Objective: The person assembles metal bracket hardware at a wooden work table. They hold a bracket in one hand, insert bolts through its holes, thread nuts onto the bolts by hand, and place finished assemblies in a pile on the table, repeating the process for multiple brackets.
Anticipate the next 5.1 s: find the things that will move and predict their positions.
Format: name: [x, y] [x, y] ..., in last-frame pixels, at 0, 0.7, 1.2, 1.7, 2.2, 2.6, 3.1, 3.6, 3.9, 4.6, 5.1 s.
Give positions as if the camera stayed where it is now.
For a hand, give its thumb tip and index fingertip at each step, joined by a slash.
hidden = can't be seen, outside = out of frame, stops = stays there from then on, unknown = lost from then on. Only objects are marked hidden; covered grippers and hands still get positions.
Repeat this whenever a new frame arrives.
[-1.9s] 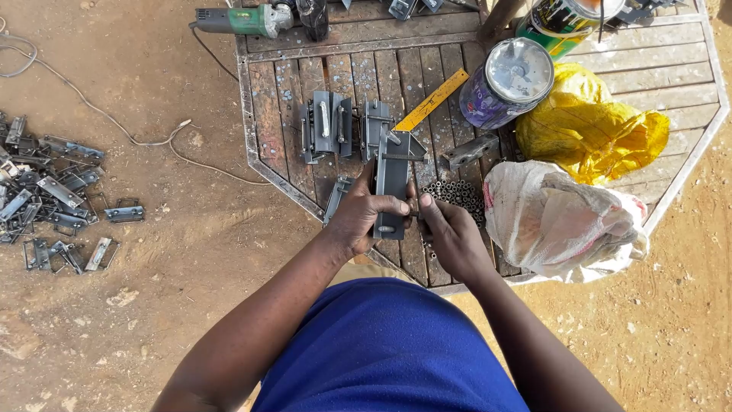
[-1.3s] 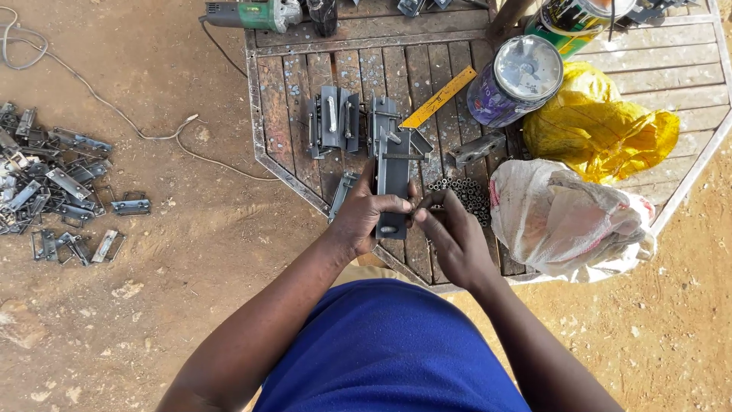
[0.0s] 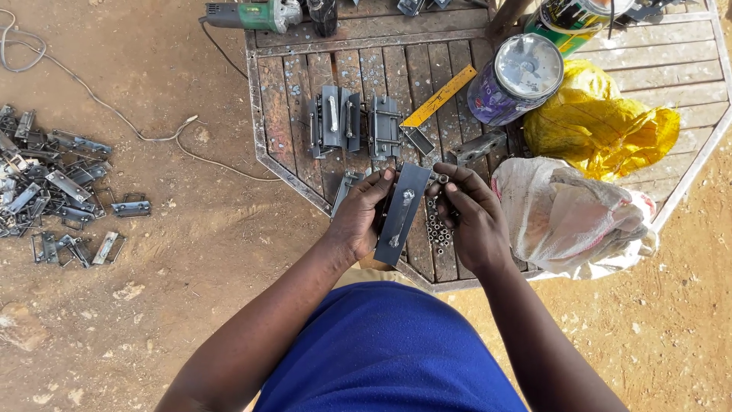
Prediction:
grey metal bracket with U-bolts: [401, 214] [404, 211] [409, 202] [408, 205] [412, 209] [411, 209] [414, 209] [416, 207] [420, 208] [414, 207] [413, 210]
left hand: [392, 170]/[400, 179] [395, 169]/[401, 172] [401, 161]/[405, 165] [404, 164]/[411, 164] [409, 170]/[419, 165] [405, 170]/[417, 164] [408, 168]/[416, 166] [409, 166]/[417, 165] [412, 167]/[420, 167] [405, 165]/[409, 169] [408, 167]/[414, 164]
right hand: [448, 186]/[438, 168] [441, 174]/[430, 166] [451, 162]/[441, 176] [453, 159]/[444, 191] [451, 160]/[447, 199] [456, 166]/[452, 181] [451, 172]/[448, 168] [464, 142]/[452, 195] [461, 158]/[450, 190] [451, 166]/[447, 172] [458, 168]/[445, 186]

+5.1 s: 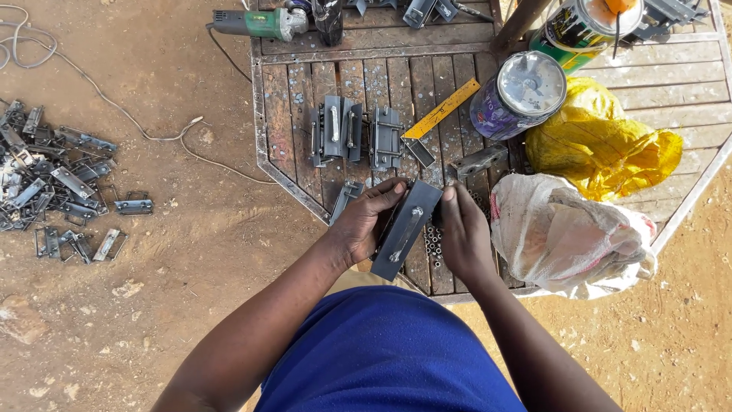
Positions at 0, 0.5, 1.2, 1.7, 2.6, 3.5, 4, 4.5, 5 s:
grey metal bracket with U-bolts: [406, 230] [403, 233] [391, 208] [376, 201] [380, 196] [386, 198] stops
left hand: [403, 187]/[410, 183] [401, 190]/[410, 187] [370, 174]/[380, 173] [381, 179]/[374, 184] [390, 173]/[382, 171] [403, 172]/[392, 165] [401, 167]/[392, 162] [408, 164]/[393, 160] [406, 163]/[393, 159]
right hand: [452, 191]/[440, 207] [454, 175]/[438, 221] [437, 225]/[428, 211] [423, 232]/[420, 214] [406, 240]/[407, 226] [404, 227]/[405, 256] [413, 217]/[413, 239] [417, 216]/[419, 239] [414, 221]/[417, 251]

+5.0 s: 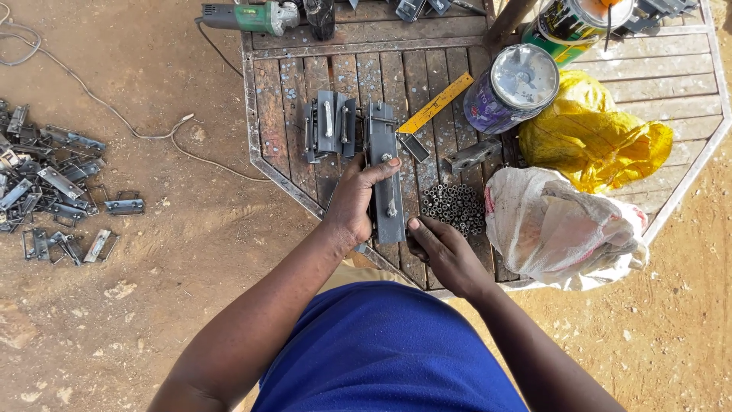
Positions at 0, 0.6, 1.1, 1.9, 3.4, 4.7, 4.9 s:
grey metal bracket with U-bolts: [387, 189] [384, 191] [388, 187] [398, 192] [372, 203] [350, 194] [350, 194]
handful of steel nuts: hidden hidden hidden hidden [452, 241] [433, 212] [429, 209]
left hand: [402, 157]/[388, 153] [399, 162]/[389, 155] [404, 160]/[392, 151] [401, 166]/[396, 157] [384, 221]/[362, 202] [363, 133]/[361, 119] [370, 125]/[366, 123]
right hand: [410, 215]/[414, 245] [411, 218]/[413, 257] [417, 210]/[411, 244] [429, 215]/[424, 237] [462, 217]/[438, 221] [439, 191]/[420, 191] [433, 188]/[416, 188]

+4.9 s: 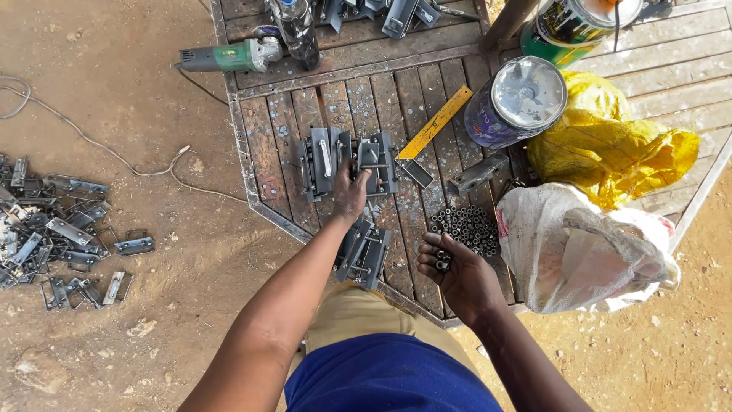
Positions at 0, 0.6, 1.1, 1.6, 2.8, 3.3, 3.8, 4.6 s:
grey metal bracket with U-bolts: [368, 164] [402, 257] [416, 310] [418, 323] [433, 331] [427, 335] [420, 351] [417, 345]
left hand: [370, 165]/[365, 162] [410, 212]/[415, 207] [422, 246]/[416, 243] [424, 247]/[417, 244] [443, 254]/[442, 242] [436, 258]/[434, 244] [433, 267]/[432, 255] [432, 265]/[433, 257]
right hand: [444, 237]/[425, 236] [461, 237]/[453, 231] [448, 261]/[444, 237] [439, 272]/[440, 248] [454, 267]/[457, 255] [451, 279]/[458, 267] [450, 281]/[450, 271] [440, 272]/[441, 271]

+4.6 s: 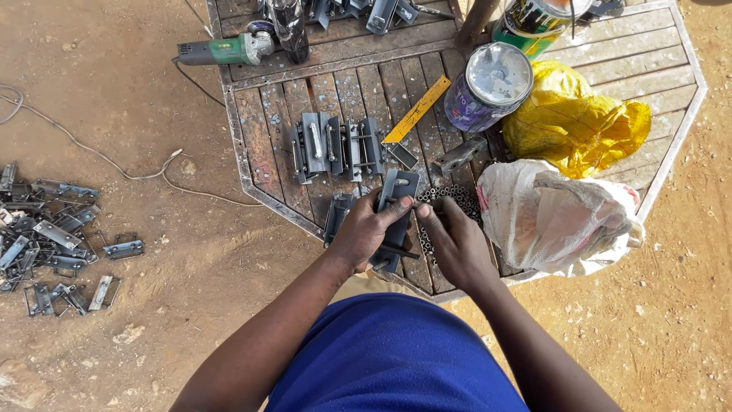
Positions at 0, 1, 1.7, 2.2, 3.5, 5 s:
grey metal bracket with U-bolts: [393, 220] [400, 221] [386, 212] [391, 211] [403, 215] [408, 200]
handful of steel nuts: hidden hidden [433, 237] hidden [451, 226] hidden
left hand: [412, 198]/[414, 199] [407, 198]/[408, 198] [412, 209]/[397, 197] [413, 227]/[388, 192] [433, 234]/[404, 204] [431, 226]/[410, 175]
right hand: [421, 214]/[422, 218] [432, 210]/[432, 212] [439, 227]/[430, 211] [434, 230]/[427, 219] [448, 227]/[446, 204] [442, 221]/[434, 224]

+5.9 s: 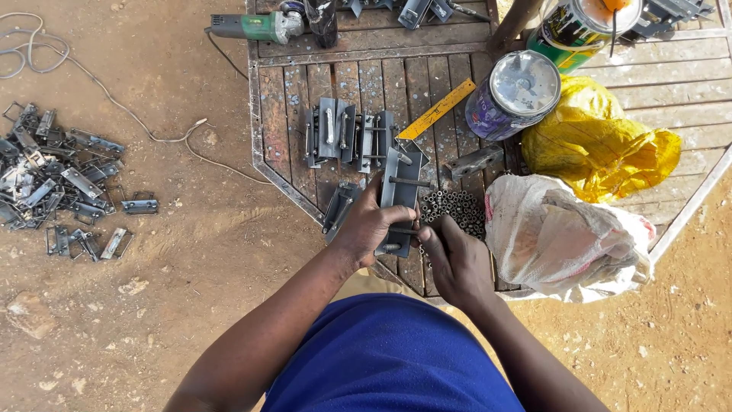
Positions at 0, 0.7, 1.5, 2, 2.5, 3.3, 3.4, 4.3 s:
grey metal bracket with U-bolts: [399, 201] [407, 212] [420, 242] [417, 252] [394, 243] [332, 226] [331, 226] [348, 210]
handful of steel nuts: hidden hidden [464, 260] [462, 243] hidden hidden hidden hidden
left hand: [411, 210]/[407, 179] [420, 219]/[418, 202] [410, 214]/[414, 209] [408, 210]/[411, 207] [385, 196]/[402, 192] [326, 178]/[347, 178] [327, 178]/[346, 178] [352, 164]/[366, 164]
right hand: [425, 231]/[426, 239] [429, 244]/[433, 247] [467, 246]/[456, 242] [469, 229]/[456, 217] [430, 206]/[420, 194] [364, 202]/[367, 186] [361, 202]/[362, 186] [385, 162]/[375, 193]

